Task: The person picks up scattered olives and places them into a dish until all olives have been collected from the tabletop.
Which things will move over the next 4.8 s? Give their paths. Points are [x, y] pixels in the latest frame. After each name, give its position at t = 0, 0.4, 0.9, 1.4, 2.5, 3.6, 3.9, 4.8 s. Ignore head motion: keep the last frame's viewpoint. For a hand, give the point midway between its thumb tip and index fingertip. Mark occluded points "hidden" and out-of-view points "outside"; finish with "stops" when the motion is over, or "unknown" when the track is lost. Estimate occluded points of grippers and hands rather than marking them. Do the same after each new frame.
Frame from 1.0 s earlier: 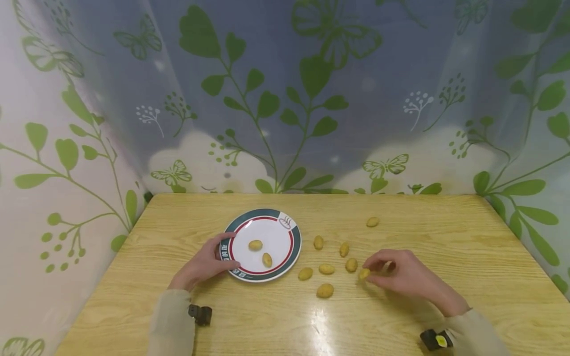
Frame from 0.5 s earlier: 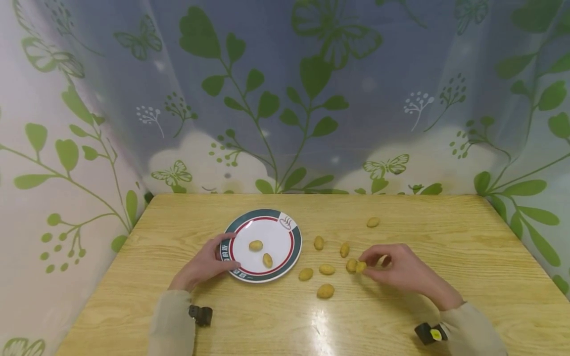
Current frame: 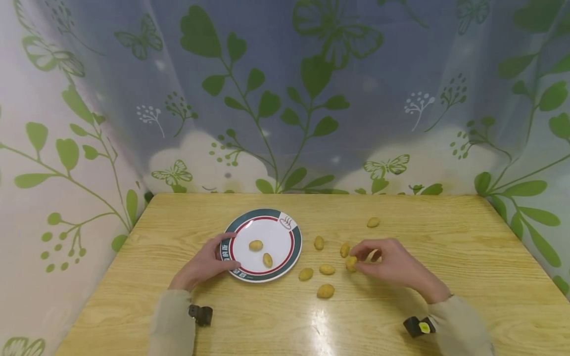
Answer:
small yellow olive: [351, 261] [338, 256] [321, 249] [309, 246] [284, 249] [278, 256] stops
right hand: [349, 258] [337, 254] [321, 249] [308, 246] [285, 249] [280, 252] [282, 252] [296, 245]

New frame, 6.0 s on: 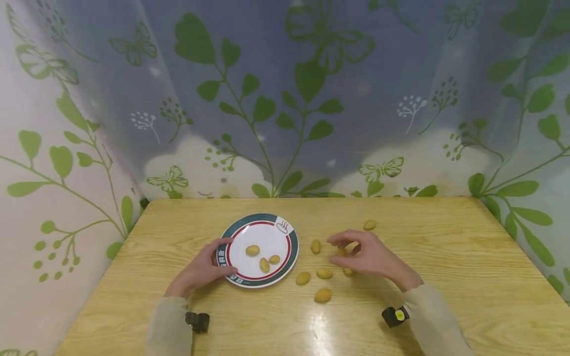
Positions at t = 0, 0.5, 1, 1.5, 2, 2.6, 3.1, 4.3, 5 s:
yellow olive: [348, 271] [348, 271] [348, 271] [348, 271] [349, 268] [348, 269] [348, 268] [342, 260] [329, 254]
right hand: [328, 247] [342, 253] [349, 259] [348, 262] [347, 263] [345, 265] [344, 265] [339, 258] [327, 253]

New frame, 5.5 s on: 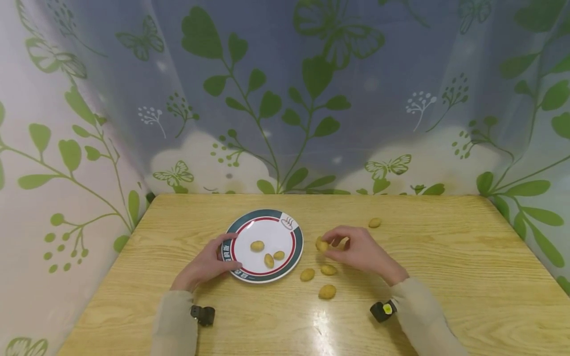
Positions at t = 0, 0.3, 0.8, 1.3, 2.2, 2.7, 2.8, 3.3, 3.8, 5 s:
yellow olive: [323, 246] [316, 244] [305, 241] [293, 239] [279, 239] [275, 241] [274, 242] [274, 248] stops
right hand: [322, 245] [315, 243] [304, 240] [292, 239] [279, 239] [274, 241] [274, 242] [274, 242] [276, 239] [293, 237]

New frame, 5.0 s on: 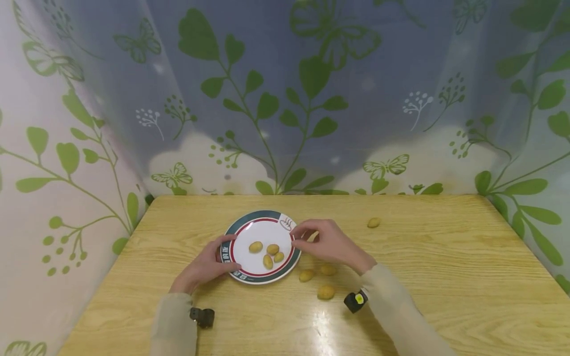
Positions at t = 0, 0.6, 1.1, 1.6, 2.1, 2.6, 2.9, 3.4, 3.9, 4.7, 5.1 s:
large yellow olive: [326, 292] [326, 292] [326, 292] [326, 292] [326, 292] [326, 292] [327, 292] [327, 292] [327, 292] [328, 279] [328, 267]
right hand: [291, 237] [307, 242] [318, 253] [327, 265] [331, 276] [328, 283] [325, 286] [324, 288] [323, 290] [325, 275] [327, 263]

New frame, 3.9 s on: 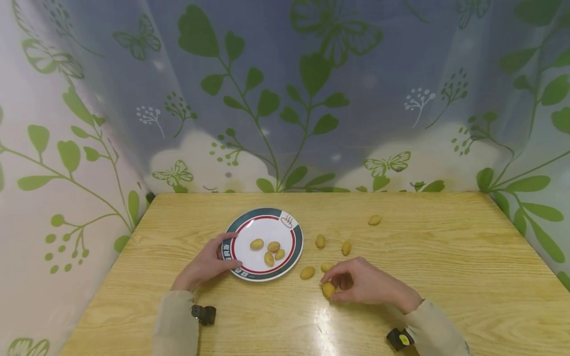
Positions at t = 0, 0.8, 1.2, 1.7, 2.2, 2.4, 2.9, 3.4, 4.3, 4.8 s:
large yellow olive: [329, 290] [329, 277] [330, 265] [326, 255] [321, 249] [318, 246] [312, 242] [305, 239] [289, 237] [286, 238]
right hand: [325, 287] [326, 273] [328, 261] [323, 253] [318, 247] [316, 245] [310, 241] [304, 237] [288, 235] [285, 237]

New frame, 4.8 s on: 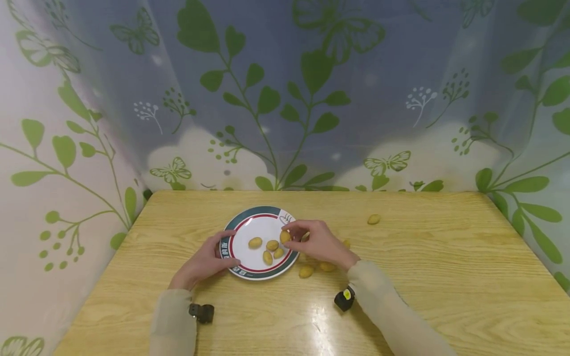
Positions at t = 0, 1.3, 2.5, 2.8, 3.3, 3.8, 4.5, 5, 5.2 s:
right hand: [284, 236] [289, 233] [313, 226] [317, 227] [319, 231] [318, 235] stops

